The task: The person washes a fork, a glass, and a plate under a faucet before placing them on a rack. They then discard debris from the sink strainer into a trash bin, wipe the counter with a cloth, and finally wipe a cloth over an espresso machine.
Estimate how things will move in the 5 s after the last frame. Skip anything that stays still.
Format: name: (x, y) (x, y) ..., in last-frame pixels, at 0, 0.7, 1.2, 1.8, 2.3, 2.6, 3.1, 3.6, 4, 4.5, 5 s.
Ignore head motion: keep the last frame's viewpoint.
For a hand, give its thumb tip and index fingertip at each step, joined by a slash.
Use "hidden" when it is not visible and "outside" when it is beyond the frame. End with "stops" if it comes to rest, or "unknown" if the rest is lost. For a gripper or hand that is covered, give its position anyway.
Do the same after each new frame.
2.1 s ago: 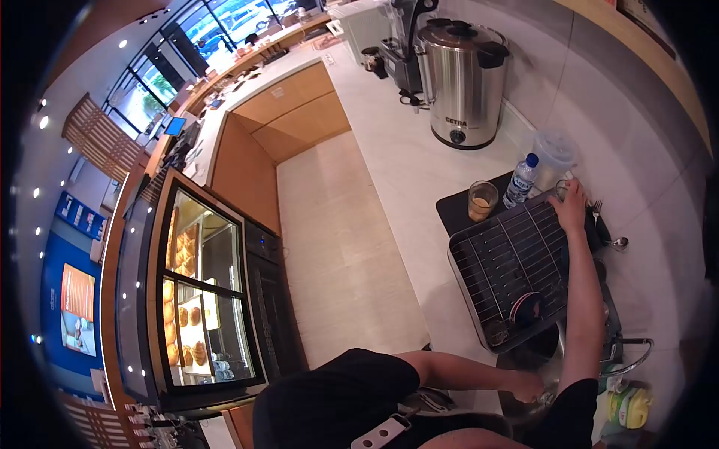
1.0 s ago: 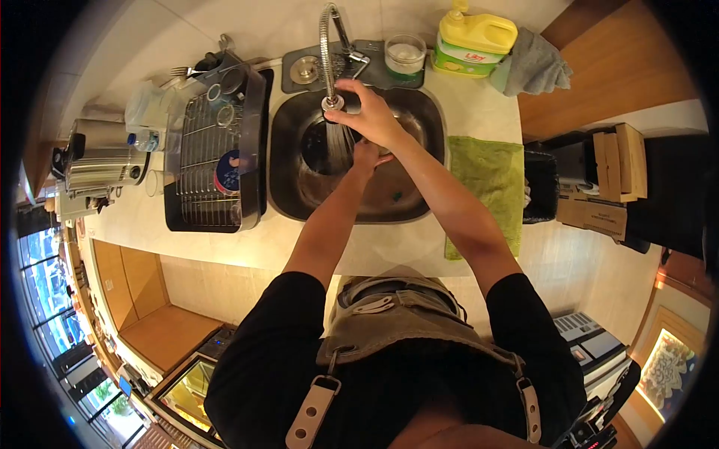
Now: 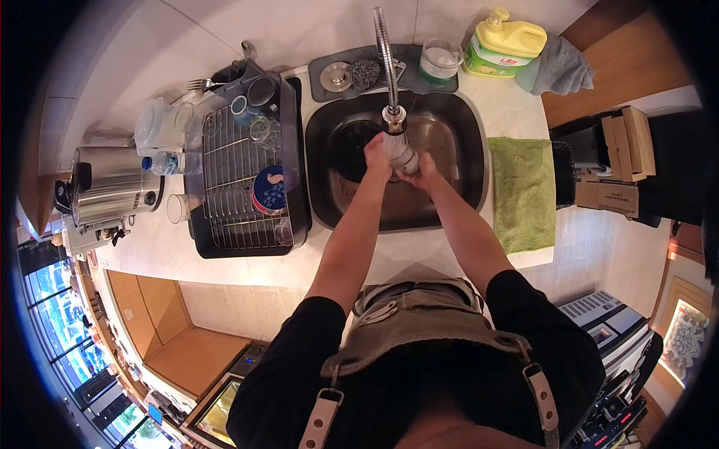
clear glass with narrow base: (402, 156) (384, 152) (399, 160) (403, 155) (403, 162) (403, 161) (366, 153) (406, 161) (403, 161) (387, 155) (402, 167)
left hand: (386, 136)/(390, 132) (367, 148)/(374, 142) (384, 141)/(395, 138) (385, 133)/(390, 127) (390, 138)/(395, 134) (386, 142)/(393, 134) (345, 156)/(360, 147) (383, 138)/(389, 131) (383, 136)/(393, 130) (372, 150)/(379, 145) (373, 150)/(372, 141)
right hand: (412, 146)/(399, 152) (390, 139)/(396, 134) (418, 158)/(410, 168) (417, 144)/(402, 147) (411, 154)/(397, 160) (410, 151)/(399, 157) (371, 160)/(381, 140) (415, 146)/(398, 154) (413, 143)/(397, 147) (398, 146)/(398, 140) (411, 153)/(399, 152)

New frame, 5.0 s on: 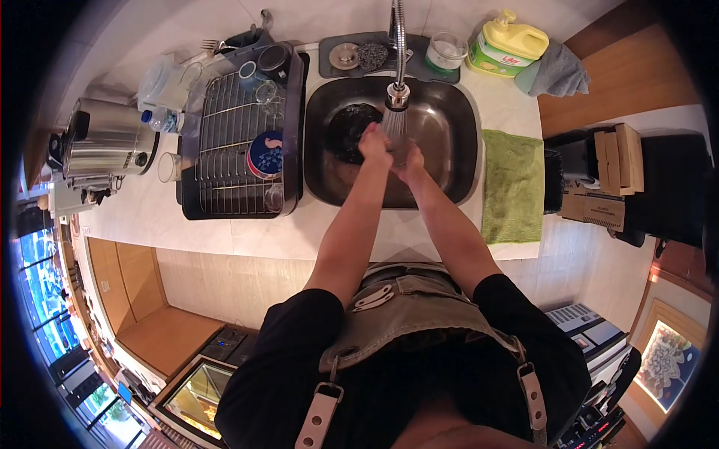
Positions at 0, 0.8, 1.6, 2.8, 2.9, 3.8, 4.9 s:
clear glass with narrow base: (397, 152) (421, 149) (193, 112) stops
black plate: (351, 131) (351, 131) (351, 131) (391, 131) (402, 139) (376, 144) (367, 152)
left hand: (371, 131)/(371, 122) (390, 129)/(401, 124) (364, 138)/(372, 141) (383, 138)/(384, 141) (384, 143)/(382, 146) (361, 126)/(360, 121) (352, 129)/(346, 130)
right hand: (408, 138)/(395, 137) (418, 161)/(426, 138) (189, 130)/(176, 107) (432, 135)/(431, 136) (426, 130)/(421, 135) (410, 150)/(404, 151) (399, 154)/(391, 157)

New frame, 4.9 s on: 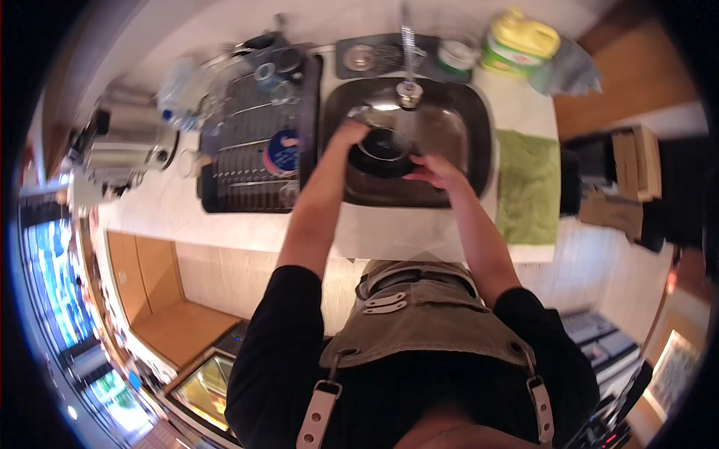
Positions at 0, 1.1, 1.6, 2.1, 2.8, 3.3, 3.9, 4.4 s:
black plate: (383, 152) (399, 150) (417, 136) (244, 131) (200, 164) stops
left hand: (368, 129)/(363, 130) (373, 155)/(364, 145) (377, 157)/(382, 138) (204, 172)/(199, 164) (186, 188)/(179, 186) (181, 186)/(169, 184) (375, 90)/(374, 82) (375, 36)/(378, 30)
right hand: (413, 154)/(406, 156) (430, 151)/(432, 135) (428, 144)/(424, 131) (408, 134)/(401, 130) (421, 138)/(414, 136) (423, 136)/(418, 130) (421, 64)/(418, 55) (441, 14)/(443, 12)

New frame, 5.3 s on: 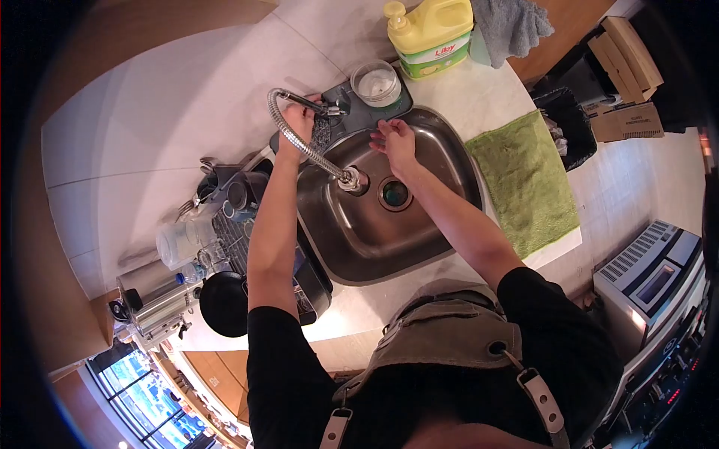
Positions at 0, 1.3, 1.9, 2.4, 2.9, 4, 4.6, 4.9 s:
gray faucet drip mat: (340, 117) (341, 117) (334, 120) (334, 120) (321, 132) (330, 129) stops
left hand: (315, 105)/(315, 95) (314, 106)/(320, 101) (295, 178)/(294, 186) (293, 165)/(289, 174) (304, 125)/(310, 108) (310, 121)/(309, 112) (307, 118)/(302, 113) (309, 118)/(318, 107)
right hand: (380, 121)/(383, 124) (400, 103)/(404, 104) (399, 112)/(410, 100) (396, 114)/(412, 102) (347, 122)/(338, 110) (363, 138)/(343, 120) (356, 135)/(341, 114) (360, 141)/(343, 113)

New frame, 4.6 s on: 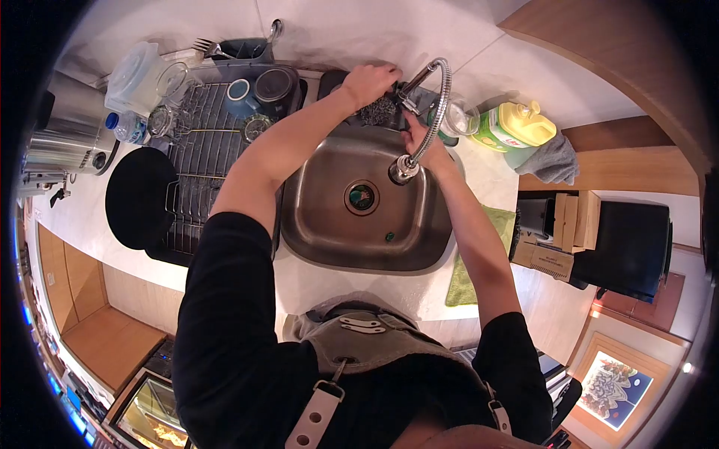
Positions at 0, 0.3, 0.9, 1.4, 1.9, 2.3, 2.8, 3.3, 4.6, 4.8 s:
gray faucet drip mat: (393, 112) (390, 111) (397, 108) (404, 107) (412, 111) (411, 110) (411, 111) (409, 109) (394, 111) (394, 111)
left hand: (389, 89)/(388, 82) (383, 89)/(395, 88) (396, 88)/(399, 86) (403, 76)/(401, 82) (408, 83)/(402, 88) (416, 85)/(407, 87) (418, 84)/(411, 89) (404, 82)/(402, 88) (327, 112)/(326, 118) (322, 107)/(323, 112)
right hand: (406, 135)/(408, 111) (403, 142)/(407, 111) (408, 139)/(408, 115) (405, 147)/(410, 115) (405, 146)/(412, 118) (405, 137)/(409, 117) (403, 139)/(409, 117) (403, 138)/(408, 119) (450, 146)/(441, 145) (451, 144)/(443, 144)

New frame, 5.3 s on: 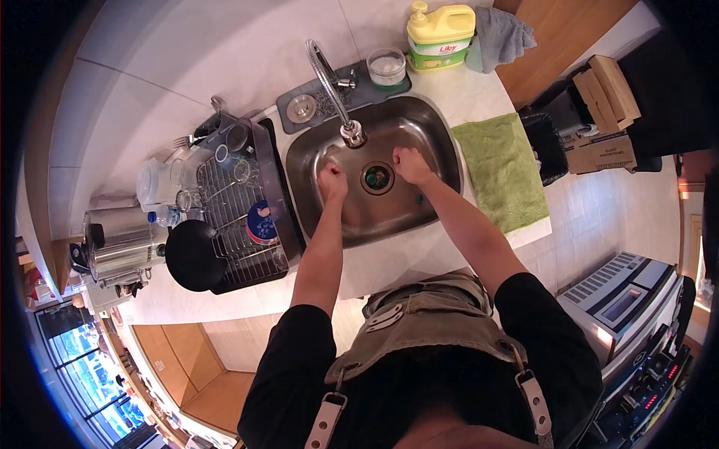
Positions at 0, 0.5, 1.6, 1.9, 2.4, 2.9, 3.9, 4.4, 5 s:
round metal sink strainer: (376, 177) (376, 177) (375, 177) (364, 177) (388, 171) (509, 117) (529, 173) (545, 146) (384, 188)
left hand: (344, 176)/(337, 166) (352, 205)/(346, 194) (335, 245)/(333, 235) (335, 208)/(336, 198) (370, 165)/(376, 157) (511, 108)/(506, 102) (480, 136)/(472, 132) (528, 148)/(525, 141) (383, 203)/(373, 193)
right hand: (402, 165)/(397, 156) (414, 198)/(412, 194) (379, 179)/(378, 174) (374, 178)/(372, 170) (405, 164)/(396, 155) (511, 132)/(505, 118) (531, 170)/(531, 167) (548, 155)/(546, 138) (390, 190)/(390, 183)

